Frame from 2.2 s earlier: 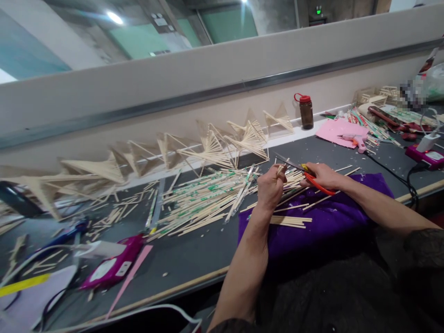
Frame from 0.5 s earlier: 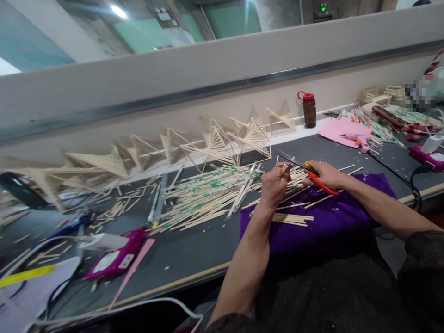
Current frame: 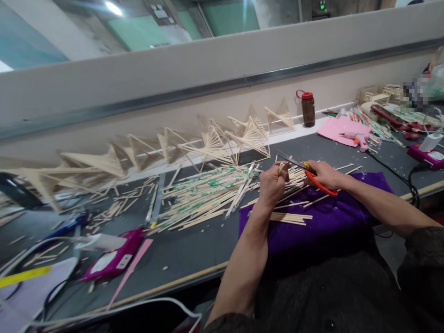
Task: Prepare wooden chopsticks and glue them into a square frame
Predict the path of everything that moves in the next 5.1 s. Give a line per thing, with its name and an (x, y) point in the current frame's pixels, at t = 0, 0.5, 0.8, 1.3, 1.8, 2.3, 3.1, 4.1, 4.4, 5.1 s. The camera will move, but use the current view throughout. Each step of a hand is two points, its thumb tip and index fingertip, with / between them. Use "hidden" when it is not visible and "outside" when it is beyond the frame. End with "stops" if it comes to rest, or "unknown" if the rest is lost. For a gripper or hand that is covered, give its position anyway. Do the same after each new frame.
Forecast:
left hand: (285, 167)/(291, 172) (288, 165)/(288, 166) (286, 166)/(290, 170) (289, 165)/(291, 173) (288, 166)/(291, 170) (288, 167)/(291, 166) (290, 169)/(293, 167) (288, 167)/(292, 167) (289, 166)/(291, 175) (286, 167)/(288, 182)

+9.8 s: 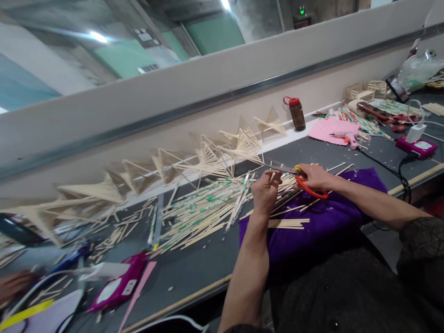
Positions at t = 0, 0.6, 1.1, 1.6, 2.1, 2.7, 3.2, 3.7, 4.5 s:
scissors with orange and yellow handles: (296, 173) (296, 172) (296, 174) (298, 165) (304, 153) (306, 150) (304, 154) (301, 162) (300, 165)
small bundle of wooden chopsticks: (272, 179) (273, 180) (273, 180) (251, 181) (258, 158) (278, 147) (265, 163) (252, 181) (230, 183)
left hand: (279, 173)/(280, 174) (282, 174)/(282, 184) (280, 173)/(283, 185) (250, 160)/(252, 161) (248, 136)/(250, 138) (279, 129)/(282, 140) unknown
right hand: (294, 187)/(299, 178) (295, 189)/(298, 175) (297, 187)/(299, 180) (297, 176)/(305, 175) (298, 164)/(310, 165) (298, 159)/(312, 161) (298, 166)/(311, 165) (296, 174)/(307, 172) (296, 177)/(307, 173)

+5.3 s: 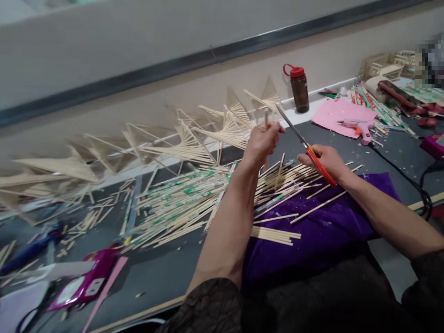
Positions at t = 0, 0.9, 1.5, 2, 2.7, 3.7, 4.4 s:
scissors with orange and yellow handles: (307, 147) (310, 144) (311, 144) (309, 142) (310, 141) (288, 175) (286, 177)
small bundle of wooden chopsticks: (266, 135) (278, 164) (247, 153) (266, 135) (270, 154) hidden (261, 187)
left hand: (278, 123)/(282, 132) (281, 164)/(278, 163) (252, 134)/(258, 140) (274, 122)/(275, 140) (286, 134)/(275, 155) unknown
right hand: (296, 156)/(312, 163) (298, 153)/(314, 160) (298, 154)/(314, 160) (298, 154)/(312, 160) (300, 153)/(314, 160) (288, 196)/(293, 174) (285, 204)/(291, 175)

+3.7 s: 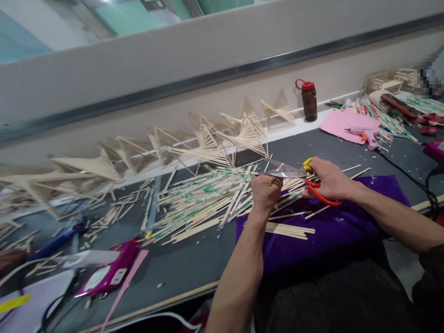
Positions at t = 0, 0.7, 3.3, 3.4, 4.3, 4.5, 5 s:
scissors with orange and yellow handles: (302, 174) (302, 175) (325, 146) (327, 145) (305, 185) (304, 192) (301, 200)
small bundle of wooden chopsticks: hidden (277, 184) hidden hidden (262, 180) (266, 180) (266, 179)
right hand: (301, 193)/(306, 174) (299, 200)/(304, 175) (313, 159)/(324, 160) (313, 157)/(325, 159) (314, 186)/(317, 179) (318, 194)/(318, 186) (300, 187)/(302, 186)

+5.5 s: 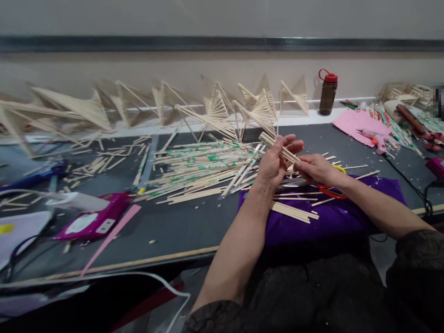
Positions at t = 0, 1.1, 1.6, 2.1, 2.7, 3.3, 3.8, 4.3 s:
scissors with orange and yellow handles: (316, 183) (316, 183) (316, 183) (316, 183) (321, 180) (343, 157) (353, 150) (355, 150)
small bundle of wooden chopsticks: (284, 153) (283, 148) (288, 150) (272, 144) (277, 148) (270, 147) (278, 150) (274, 148)
left hand: (283, 134)/(293, 139) (282, 141)/(282, 141) (291, 145)/(290, 146) (270, 137)/(272, 138) (278, 141)/(281, 141) (272, 136)/(273, 139) (281, 142)/(282, 143) (276, 138)/(277, 140)
right hand: (292, 163)/(298, 173) (303, 166)/(302, 172) (302, 161)/(302, 165) (317, 153)/(313, 154) (324, 187)/(321, 177) (348, 169)/(342, 148) (358, 156)/(358, 145) (306, 177)/(286, 164)

